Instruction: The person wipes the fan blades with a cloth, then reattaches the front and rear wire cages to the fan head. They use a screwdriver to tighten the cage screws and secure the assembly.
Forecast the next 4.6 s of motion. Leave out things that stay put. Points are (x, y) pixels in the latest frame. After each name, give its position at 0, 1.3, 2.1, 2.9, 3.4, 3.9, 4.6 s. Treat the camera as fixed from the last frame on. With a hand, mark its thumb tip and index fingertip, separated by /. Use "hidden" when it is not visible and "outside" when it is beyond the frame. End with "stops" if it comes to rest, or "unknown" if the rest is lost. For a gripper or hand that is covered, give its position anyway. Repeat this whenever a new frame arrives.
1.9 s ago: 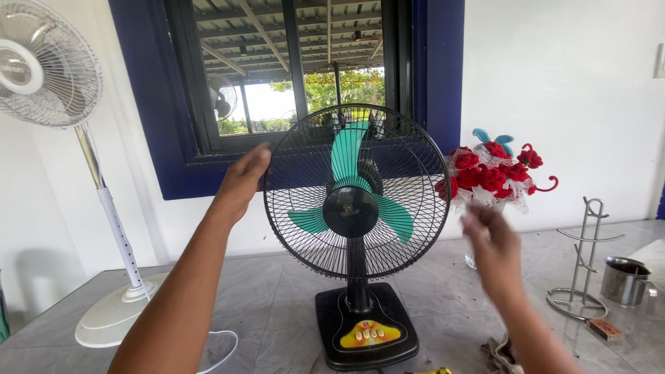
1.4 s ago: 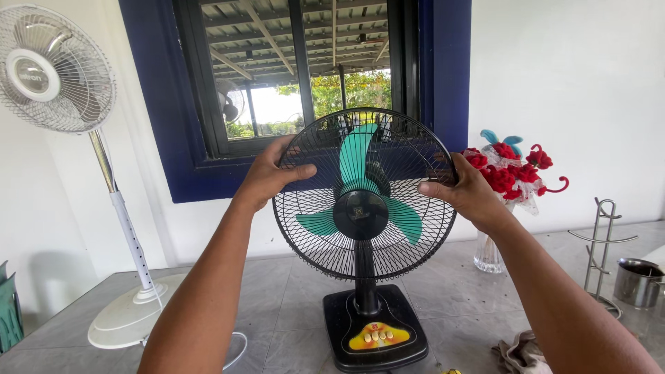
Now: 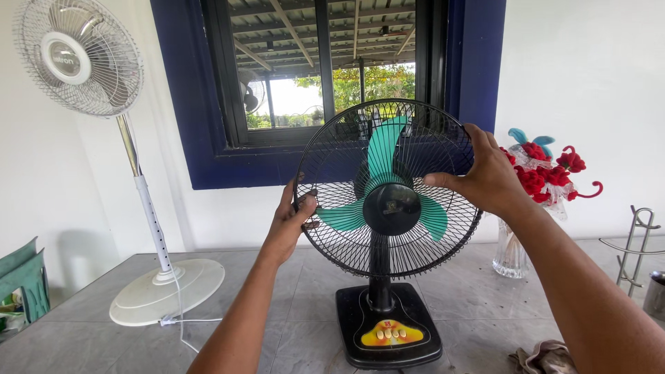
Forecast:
black table fan with wire cage and green blades: (392, 209) (393, 211) (393, 209) (379, 204) (383, 202) stops
left hand: (311, 199)/(302, 179) (320, 199)/(300, 169) (338, 231)/(297, 199) (323, 227)/(301, 215) stops
right hand: (424, 186)/(472, 126) (429, 207)/(487, 145) (431, 204)/(488, 147) (414, 327)/(421, 308) (399, 276)/(398, 267) (395, 267)/(405, 262) (410, 272)/(404, 277)

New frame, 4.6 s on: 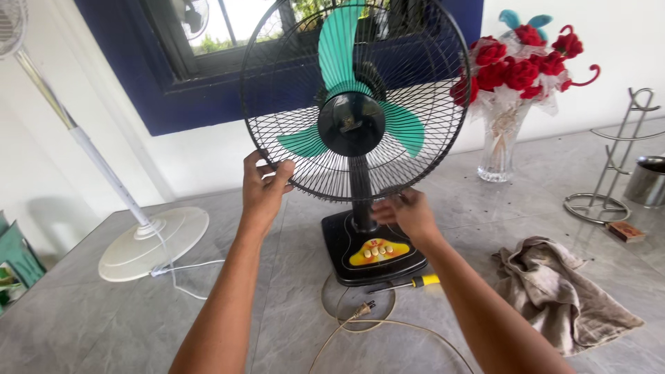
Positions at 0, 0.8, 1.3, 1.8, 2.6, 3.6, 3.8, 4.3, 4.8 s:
yellow and black screwdriver: (416, 283) (424, 261) (373, 219) (369, 219) (371, 219) (362, 220) (363, 211) (368, 218) (363, 210)
left hand: (290, 162)/(266, 155) (281, 163)/(272, 167) (279, 164)/(273, 167) (278, 165)/(274, 169) (279, 165)/(274, 169) (279, 170)/(277, 172) (277, 176)/(282, 174) (325, 207)/(325, 202) (322, 202)/(323, 200)
right hand: (389, 198)/(383, 204) (430, 267)/(433, 262) (382, 229)/(381, 216) (378, 228)/(376, 216) (379, 226)/(380, 212) (372, 218)/(367, 218) (377, 217)/(374, 212) (382, 227)/(377, 215) (378, 223)/(376, 208)

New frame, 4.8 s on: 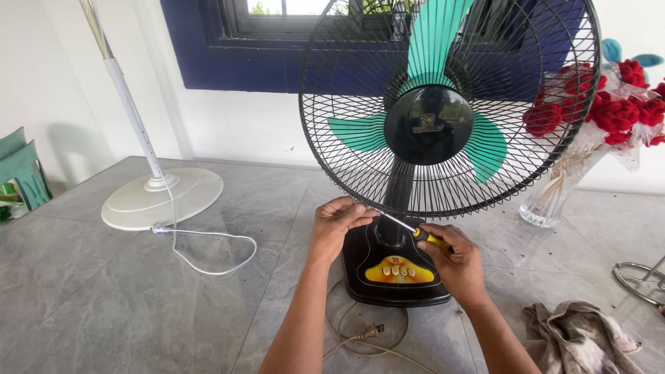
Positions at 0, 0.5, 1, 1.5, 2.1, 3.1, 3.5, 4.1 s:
right hand: (420, 244)/(422, 227) (418, 239)/(423, 224) (420, 236)/(424, 222) (420, 235)/(426, 220) (419, 239)/(426, 224) (435, 238)/(437, 228) (443, 230)/(443, 223) (441, 232)/(437, 226)

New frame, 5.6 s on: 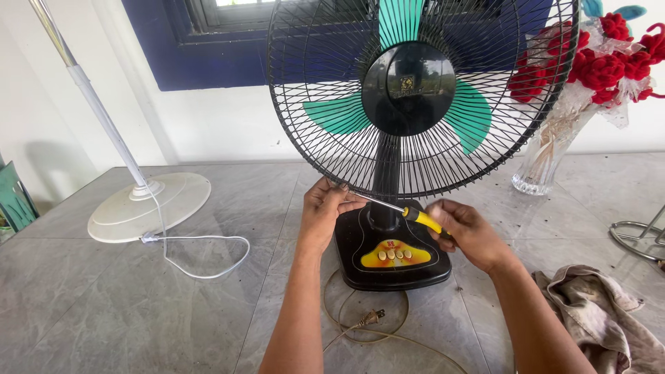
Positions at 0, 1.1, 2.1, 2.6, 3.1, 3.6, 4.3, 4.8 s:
black table fan with wire cage and green blades: (408, 88) (412, 97) (420, 96) stops
left hand: (344, 183)/(349, 191) (349, 186)/(354, 193) (351, 189)/(357, 194) (352, 189)/(357, 194) (352, 191)/(357, 196) (351, 191)/(355, 196) (356, 196)/(357, 194) (360, 198)/(357, 192)
right hand: (427, 217)/(426, 222) (426, 227)/(427, 224) (426, 220)/(424, 226) (425, 219)/(423, 227) (426, 217)/(425, 235) (425, 219)/(423, 237) (425, 227)/(425, 226) (429, 224)/(427, 219)

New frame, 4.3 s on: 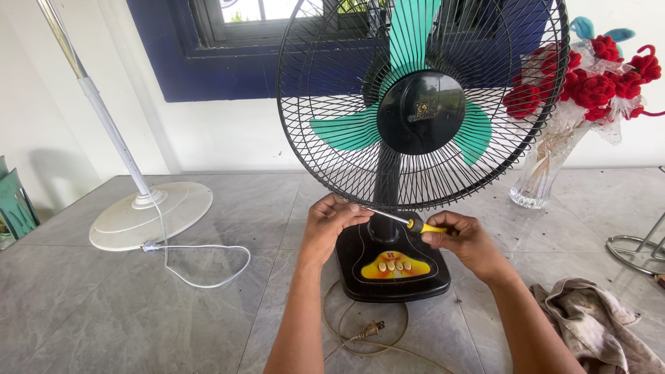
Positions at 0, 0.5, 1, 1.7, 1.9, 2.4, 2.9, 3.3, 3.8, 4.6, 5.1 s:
black table fan with wire cage and green blades: (421, 112) (421, 112) (421, 110) (421, 111) (415, 110) (414, 111) (400, 113) (407, 116) (411, 111) stops
left hand: (357, 206)/(359, 204) (361, 207)/(359, 202) (359, 206)/(356, 202) (331, 189)/(348, 194) (331, 189)/(348, 197) (354, 199)/(354, 191) (364, 197)/(351, 169) stops
right hand: (425, 237)/(425, 235) (429, 234)/(427, 229) (431, 231)/(430, 225) (436, 230)/(431, 224) (435, 227)/(428, 225) (432, 231)/(435, 223) (428, 229)/(429, 224) (430, 232)/(433, 222) (424, 237)/(421, 239) (429, 231)/(428, 224) (434, 224)/(431, 224)

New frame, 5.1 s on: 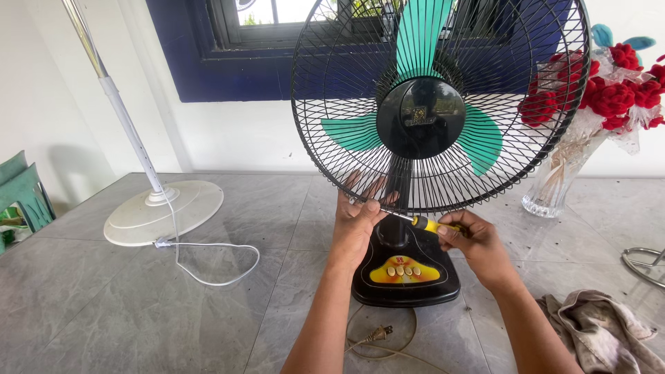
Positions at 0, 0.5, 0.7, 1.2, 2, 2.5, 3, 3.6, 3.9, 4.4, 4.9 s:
black table fan with wire cage and green blades: (421, 117) (422, 120) (419, 117) (421, 119) (413, 127) (418, 125) (413, 130) (409, 127) (405, 124) (406, 130) (404, 129)
left hand: (376, 203)/(362, 174) (377, 204)/(364, 174) (374, 200)/(359, 172) (375, 204)/(361, 175) (348, 196)/(350, 195) (340, 196)/(343, 187) (338, 174)/(326, 140) (327, 174)/(322, 162) (325, 174)/(324, 172) (329, 178)/(326, 172) (395, 194)/(355, 148)
right hand: (442, 229)/(439, 230) (435, 233)/(432, 237) (437, 229)/(431, 247) (434, 237)/(431, 244) (430, 242)/(440, 235) (434, 239)/(432, 238) (431, 241)/(429, 240) (427, 244)/(433, 235) (429, 237)/(430, 230) (429, 233)/(434, 225) (428, 229)/(431, 241)

